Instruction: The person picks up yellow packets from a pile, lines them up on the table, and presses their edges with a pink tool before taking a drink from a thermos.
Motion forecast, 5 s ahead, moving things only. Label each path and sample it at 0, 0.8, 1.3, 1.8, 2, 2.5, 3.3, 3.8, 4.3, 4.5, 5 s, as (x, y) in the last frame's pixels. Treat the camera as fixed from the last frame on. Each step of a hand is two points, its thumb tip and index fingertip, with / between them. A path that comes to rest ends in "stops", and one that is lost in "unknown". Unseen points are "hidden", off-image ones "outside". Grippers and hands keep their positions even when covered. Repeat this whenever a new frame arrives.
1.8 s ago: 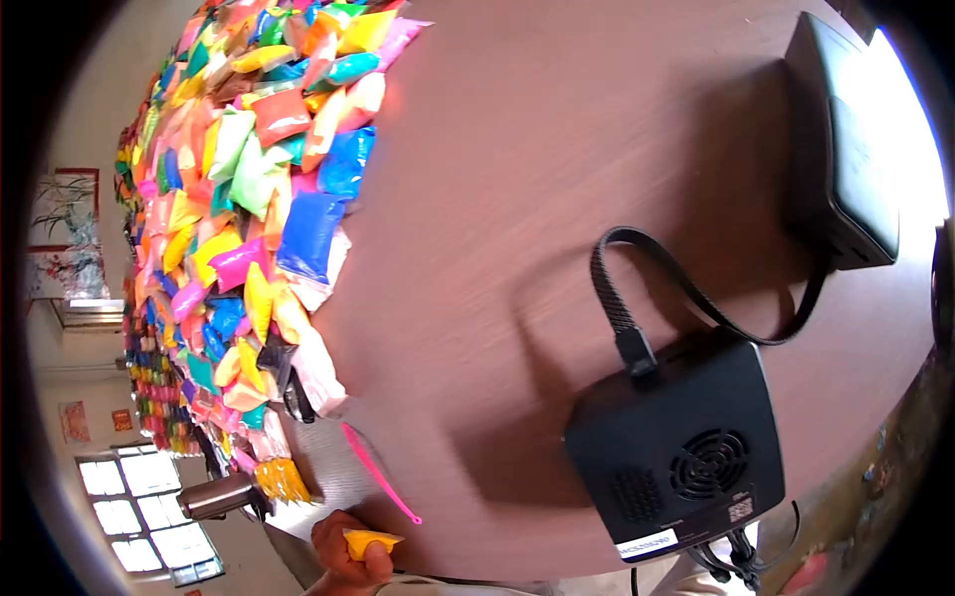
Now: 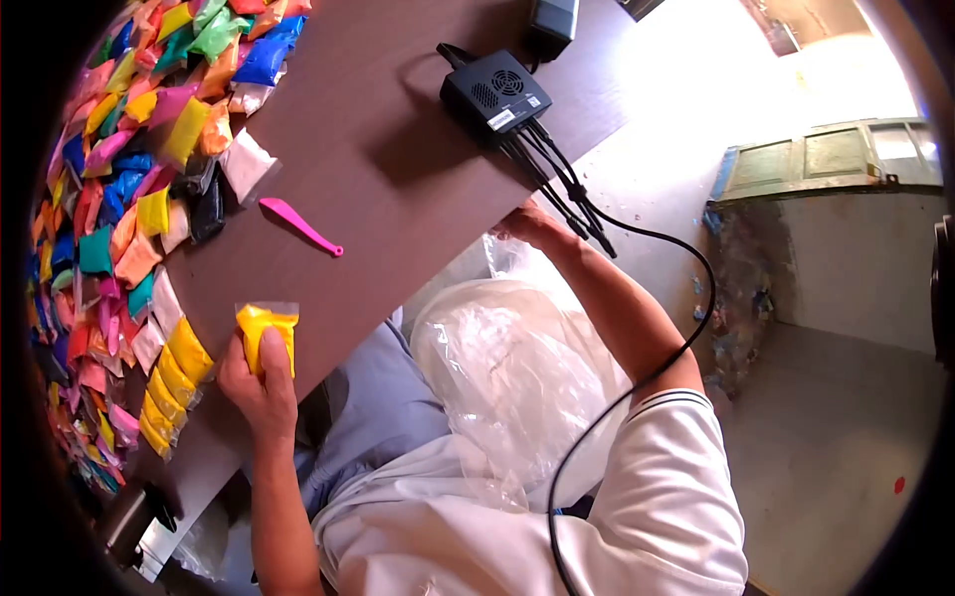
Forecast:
yellow clay packet: (269, 337) (262, 346) (266, 343) (255, 354) (253, 359) (257, 359) (256, 361) (252, 371) (246, 380) stops
large translucent plastic bag: (515, 380) (499, 401) (518, 386) (522, 368) (522, 385) (487, 427) (501, 420) (397, 558) (448, 497) outside outside
left hand: (270, 330)/(264, 324) (246, 358)/(261, 347) (258, 358)/(265, 344) (237, 368)/(254, 356) (232, 374)/(254, 364) (236, 375)/(256, 361) (236, 377)/(258, 362) (233, 386)/(257, 369) (226, 395)/(253, 379) stops
right hand: (494, 214)/(481, 195) (473, 465)/(498, 439) (535, 423)/(515, 380) (551, 356)/(552, 352) (558, 380)/(556, 368) (557, 409)/(569, 397) (538, 380)/(553, 344) (503, 423)/(525, 387) (538, 400)/(543, 388) (513, 421)/(525, 404) (503, 432)/(524, 405)

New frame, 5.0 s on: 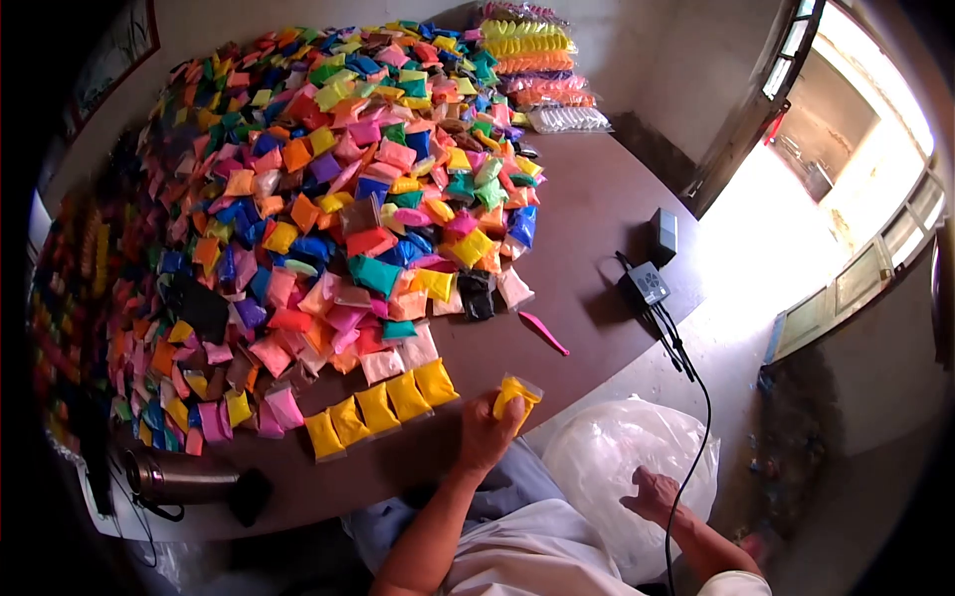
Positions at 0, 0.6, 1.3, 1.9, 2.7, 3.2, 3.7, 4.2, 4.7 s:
yellow clay packet: (516, 399) (501, 425) (458, 390) (450, 319) (441, 229) (441, 229) (416, 360) (368, 458) (373, 459)
left hand: (520, 396)/(516, 404) (505, 426)/(504, 428) (351, 456)/(368, 473) (360, 454)/(373, 473) (366, 458)/(375, 473) (367, 458)/(375, 473) (374, 464)/(376, 473) (381, 470)/(377, 464) (368, 470)/(373, 478)
right hand: (621, 500)/(637, 482) (515, 439)/(518, 421) (475, 336)/(471, 343) (439, 209)/(443, 199) (473, 184)/(474, 178) (442, 184)/(443, 179) (423, 330)/(428, 329) (374, 460)/(370, 458) (379, 459)/(373, 459)

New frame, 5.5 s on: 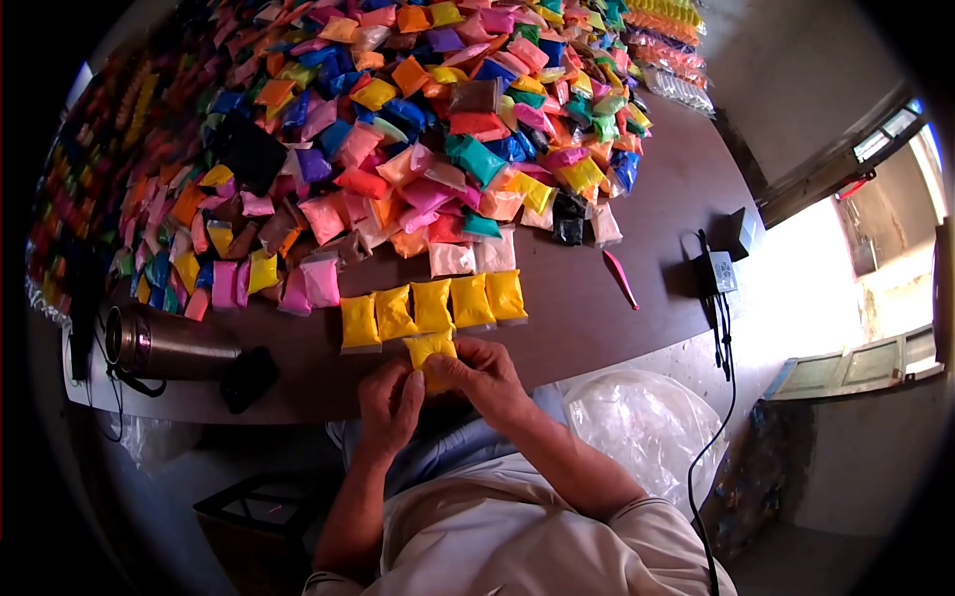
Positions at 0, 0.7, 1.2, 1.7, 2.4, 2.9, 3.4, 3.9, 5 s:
yellow clay packet: (433, 359) (426, 357) (432, 359) (432, 360) (419, 375) (434, 365) (440, 365) (437, 364) (431, 380)
right hand: (437, 354)/(424, 354) (435, 343)/(424, 343) (428, 344)/(419, 342) (445, 356)/(471, 335) (440, 370)/(433, 365) (438, 355)/(426, 347) (440, 353)/(426, 341) (437, 347)/(428, 332) (440, 366)/(433, 359)

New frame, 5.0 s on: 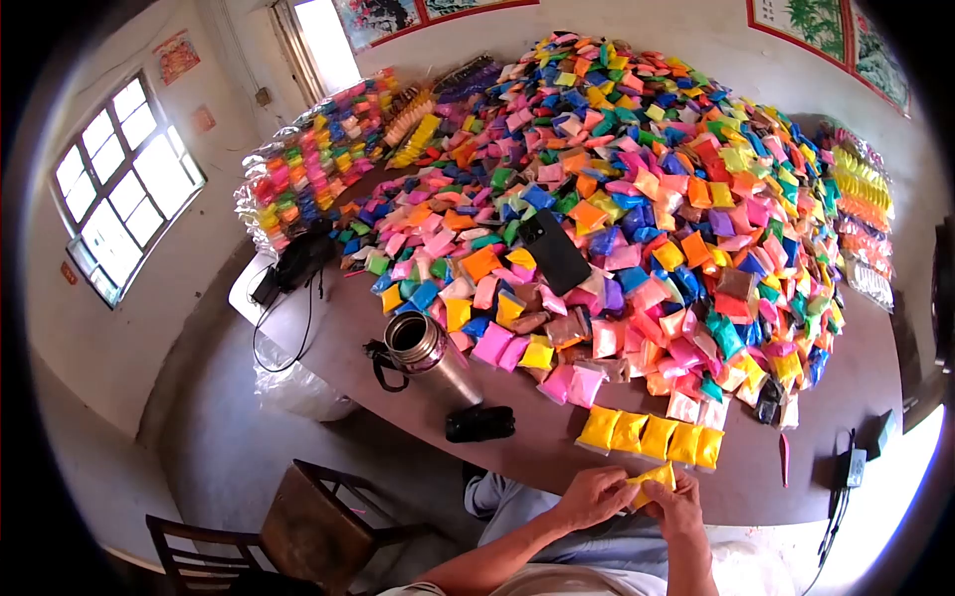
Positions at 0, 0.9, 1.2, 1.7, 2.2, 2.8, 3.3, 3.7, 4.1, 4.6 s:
yellow clay packet: (651, 484) (650, 477) (653, 477) (648, 481) (669, 479) (652, 480) (653, 476) stops
right hand: (652, 479)/(647, 473) (649, 473)/(646, 470) (654, 471)/(655, 460) (675, 467)/(689, 456) (669, 471)/(681, 460) (654, 472)/(650, 462) (647, 476)/(645, 468) (657, 471)/(644, 469) (651, 471)/(635, 474) (657, 465)/(643, 464)

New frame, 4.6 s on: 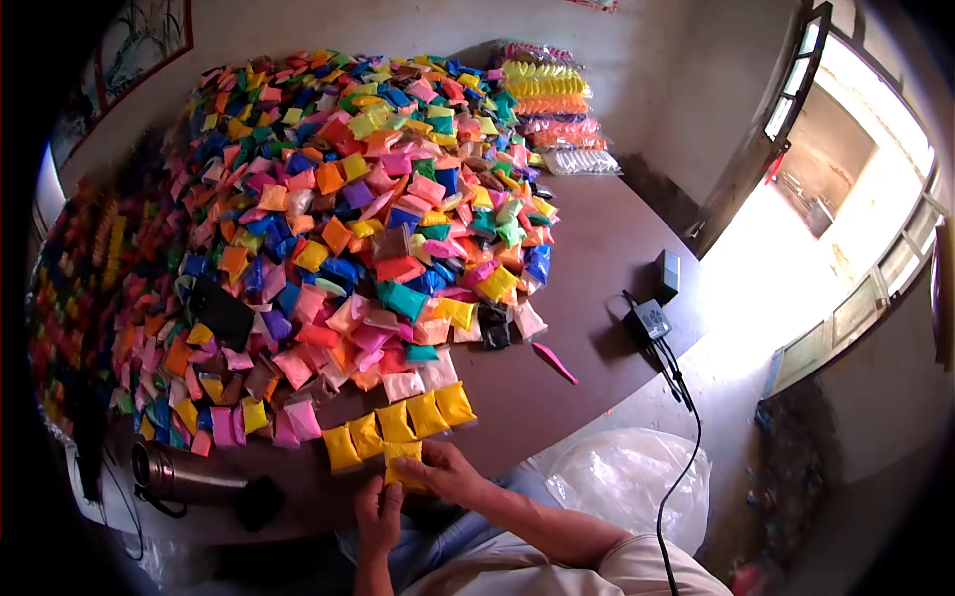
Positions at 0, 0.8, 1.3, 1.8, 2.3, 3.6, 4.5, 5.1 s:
yellow clay packet: (403, 463) (435, 491) (448, 497) (449, 495) (445, 495) (450, 480) (452, 481) (458, 482)
pink plastic tool: (555, 362) (555, 362) (555, 362) (555, 362) (555, 362) (464, 472) (458, 481) (475, 464)
left hand: (398, 479)/(394, 489) (429, 508)/(441, 510) (440, 516)/(452, 523) (440, 516)/(456, 530) (438, 508)/(457, 525) (445, 490)/(465, 512) (453, 491)/(467, 521) (455, 492)/(467, 520)
right hand: (401, 457)/(395, 459) (436, 478)/(430, 478) (438, 483)/(435, 492) (440, 494)/(438, 499) (464, 484)/(467, 479) (470, 468)/(482, 466) (465, 475)/(475, 475) (476, 457)/(485, 457)

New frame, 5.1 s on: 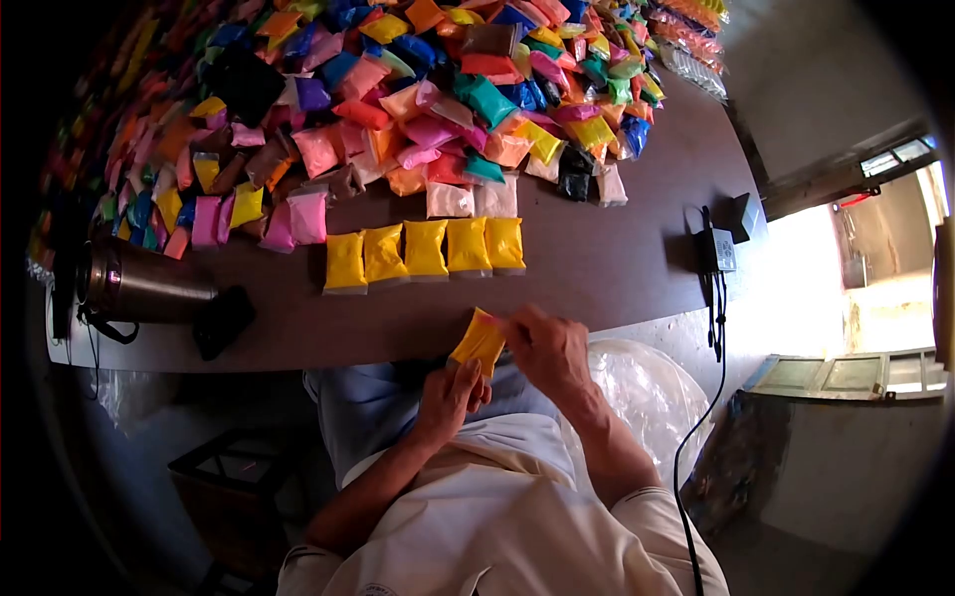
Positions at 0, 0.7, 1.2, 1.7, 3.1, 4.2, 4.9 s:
yellow clay packet: (479, 343) (476, 371) (467, 349) (475, 336) (477, 343) (487, 340) (494, 335)
pink plastic tool: (506, 326) (479, 328) (492, 327) (492, 345) (498, 330) (559, 300) (519, 344)
left hand: (473, 355)/(473, 394) (487, 380)/(479, 402) (447, 356)/(472, 390) (459, 346)/(478, 383) (465, 355)/(474, 391) (474, 351)/(479, 389) (479, 347)/(487, 389)
right hand: (512, 318)/(522, 321) (479, 333)/(492, 317) (490, 336)/(484, 321) (498, 344)/(508, 346) (498, 322)/(515, 328) (553, 304)/(562, 314) (503, 352)/(521, 352)

